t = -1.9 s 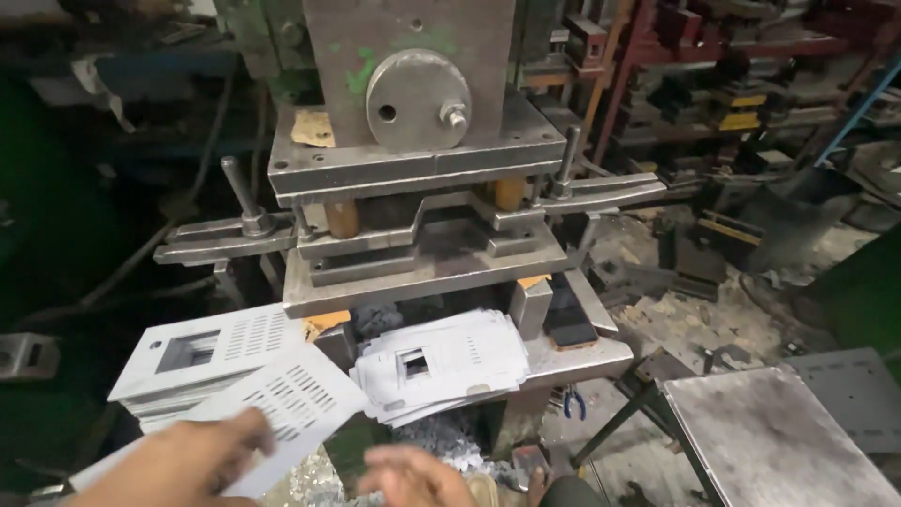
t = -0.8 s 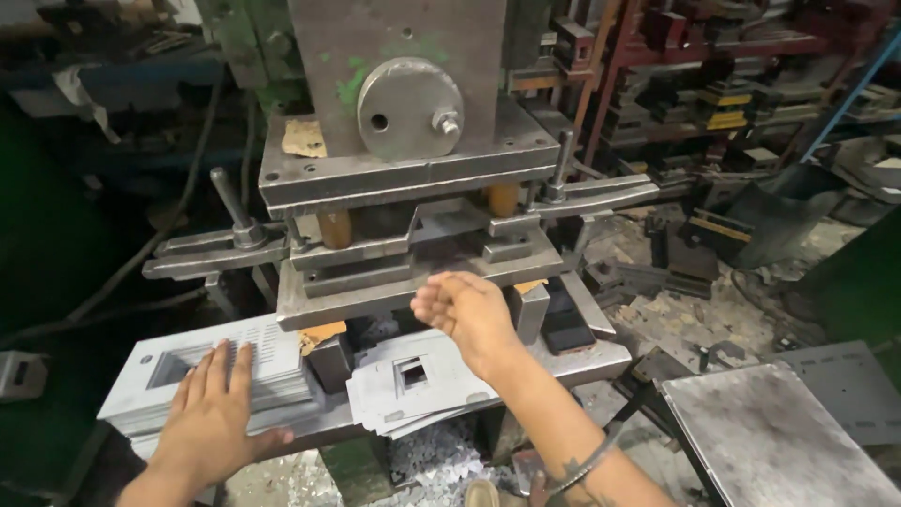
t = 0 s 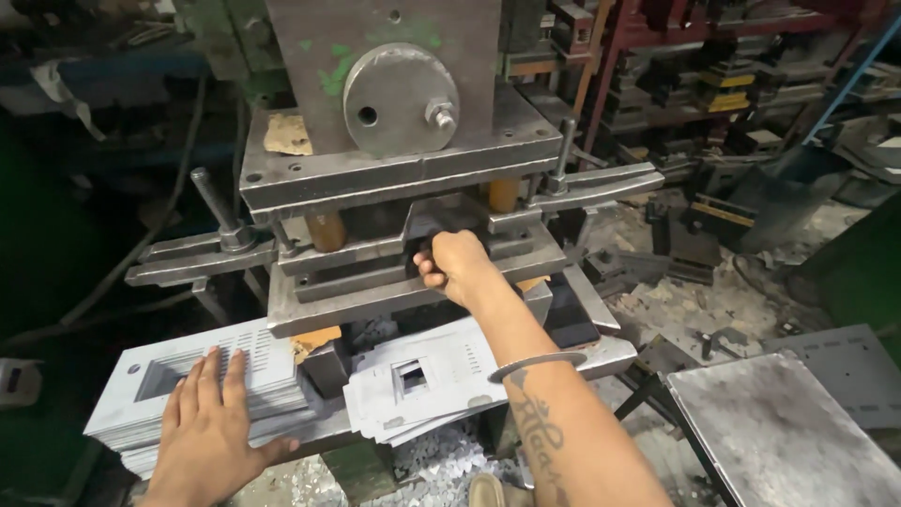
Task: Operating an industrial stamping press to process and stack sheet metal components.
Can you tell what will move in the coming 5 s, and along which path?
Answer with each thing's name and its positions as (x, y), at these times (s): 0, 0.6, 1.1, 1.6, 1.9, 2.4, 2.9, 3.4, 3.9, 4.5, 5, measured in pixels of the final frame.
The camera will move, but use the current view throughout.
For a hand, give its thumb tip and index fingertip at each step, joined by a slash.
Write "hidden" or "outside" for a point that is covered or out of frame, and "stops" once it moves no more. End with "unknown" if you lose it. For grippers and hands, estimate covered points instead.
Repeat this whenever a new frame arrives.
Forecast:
slotted sheet metal panel: (439, 225) (438, 222) (439, 228) (441, 360) (431, 379) stops
slotted sheet metal panel: (190, 375) (190, 375) (190, 375) (190, 375) (198, 372) (191, 396) (307, 487) (419, 273) (434, 237) stops
left hand: (293, 440)/(233, 346) (289, 436)/(233, 346) (290, 430)/(236, 345) (245, 416)/(210, 349) (164, 409)/(184, 367) (182, 437)/(171, 397) outside/(292, 492) (268, 455)/(216, 356) (274, 465)/(218, 364) (274, 450)/(224, 360) (269, 413)/(236, 350)
right hand: (435, 250)/(424, 248) (434, 246)/(423, 248) (440, 243)/(425, 239) (495, 379)/(485, 390) (478, 428)/(468, 449) (453, 482)/(446, 495) (372, 476)/(380, 435) (474, 275)/(462, 282) (434, 247)/(424, 252) stops

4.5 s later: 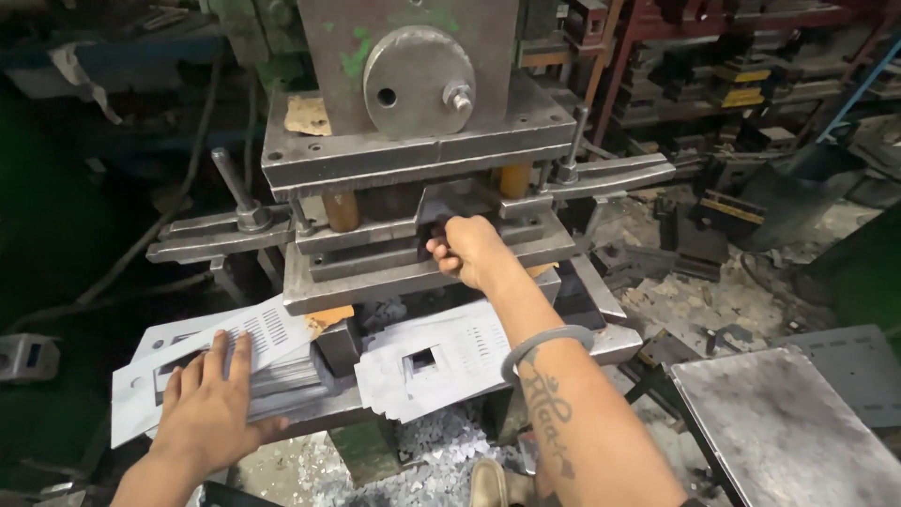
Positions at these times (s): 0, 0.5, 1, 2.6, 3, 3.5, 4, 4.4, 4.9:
slotted sheet metal panel: (450, 214) (454, 216) (455, 215) (441, 356) stops
slotted sheet metal panel: (211, 362) (218, 356) (216, 346) (216, 346) (199, 372) (402, 387) (464, 212) (458, 211) (456, 208)
left hand: (285, 426)/(238, 336) (280, 390)/(250, 328) (279, 390)/(257, 320) (200, 382)/(197, 349) (194, 416)/(181, 383) (350, 458)/(337, 386) (310, 420)/(258, 319) (308, 432)/(256, 324) (308, 428)/(257, 322)
right hand: (448, 235)/(436, 234) (448, 232)/(439, 235) (447, 230)/(438, 235) (457, 486)/outside (426, 499)/outside (437, 394)/(429, 382) (479, 253)/(469, 259) (449, 222)/(439, 234) (450, 233)/(440, 230)

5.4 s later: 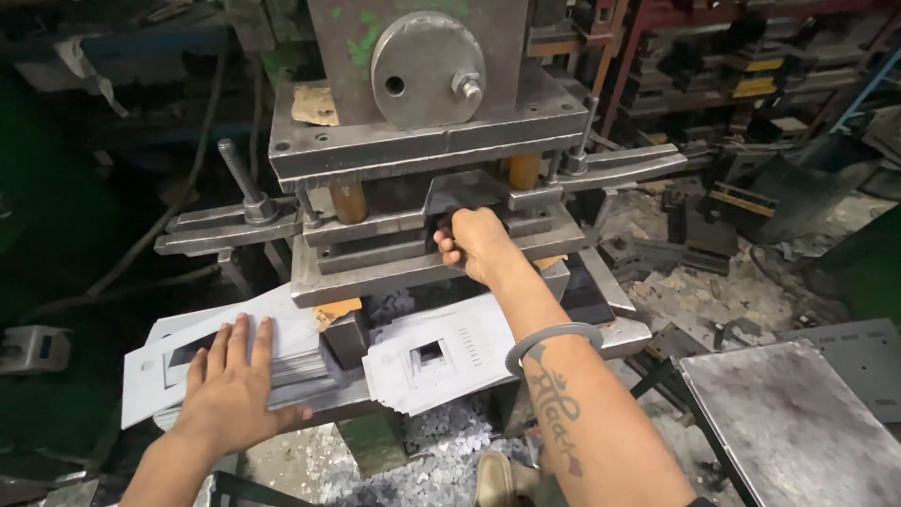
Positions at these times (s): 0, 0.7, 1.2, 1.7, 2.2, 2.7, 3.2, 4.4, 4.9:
slotted sheet metal panel: (460, 201) (459, 197) (454, 203) (452, 315) (413, 382) stops
slotted sheet metal panel: (220, 351) (220, 351) (220, 351) (220, 351) (259, 322) (195, 371) (433, 312) (462, 198) (462, 199)
left hand: (308, 417)/(260, 321) (304, 409)/(259, 318) (293, 404)/(256, 321) (267, 390)/(250, 327) (235, 356)/(236, 316) (223, 421)/(243, 363) (336, 414)/(300, 313) (293, 411)/(235, 323) (296, 402)/(243, 319)
right hand: (453, 224)/(444, 227) (453, 225)/(440, 226) (452, 220)/(437, 220) (491, 336)/(481, 345) (450, 395)/(436, 411) (434, 428)/(422, 439) (495, 316)/(481, 310) (464, 216)/(449, 211) (457, 225)/(444, 222)

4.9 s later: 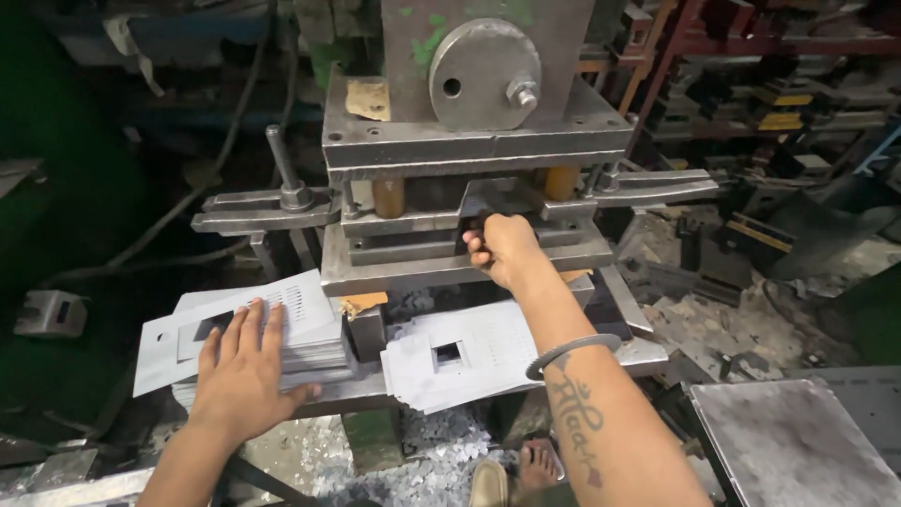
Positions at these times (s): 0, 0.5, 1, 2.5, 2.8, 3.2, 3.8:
slotted sheet metal panel: (493, 206) (494, 209) (473, 330) (464, 352) stops
slotted sheet metal panel: (232, 328) (232, 328) (223, 344) (493, 211) stops
left hand: (318, 388)/(274, 303) (313, 376)/(274, 304) (276, 378)/(272, 320) (327, 389)/(284, 301) stops
right hand: (486, 231)/(474, 226) (490, 221)/(476, 216) (512, 357)/(505, 364) (483, 230)/(470, 236) (493, 222)/(479, 219) (485, 227)/(474, 223) (487, 218)/(474, 214)

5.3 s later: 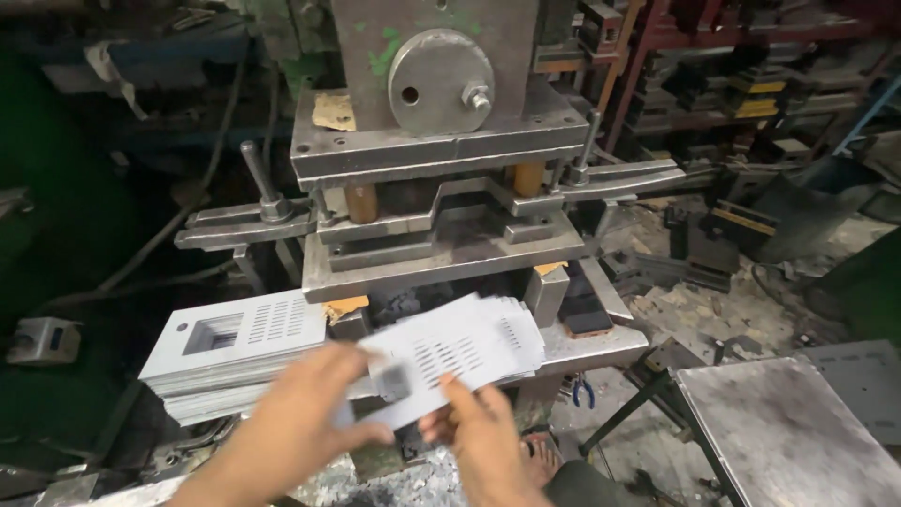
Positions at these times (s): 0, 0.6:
slotted sheet metal panel: (420, 366) (478, 217)
left hand: (381, 449)/(374, 383) (315, 403)/(254, 316)
right hand: (445, 383)/(433, 382) (467, 261)/(453, 261)

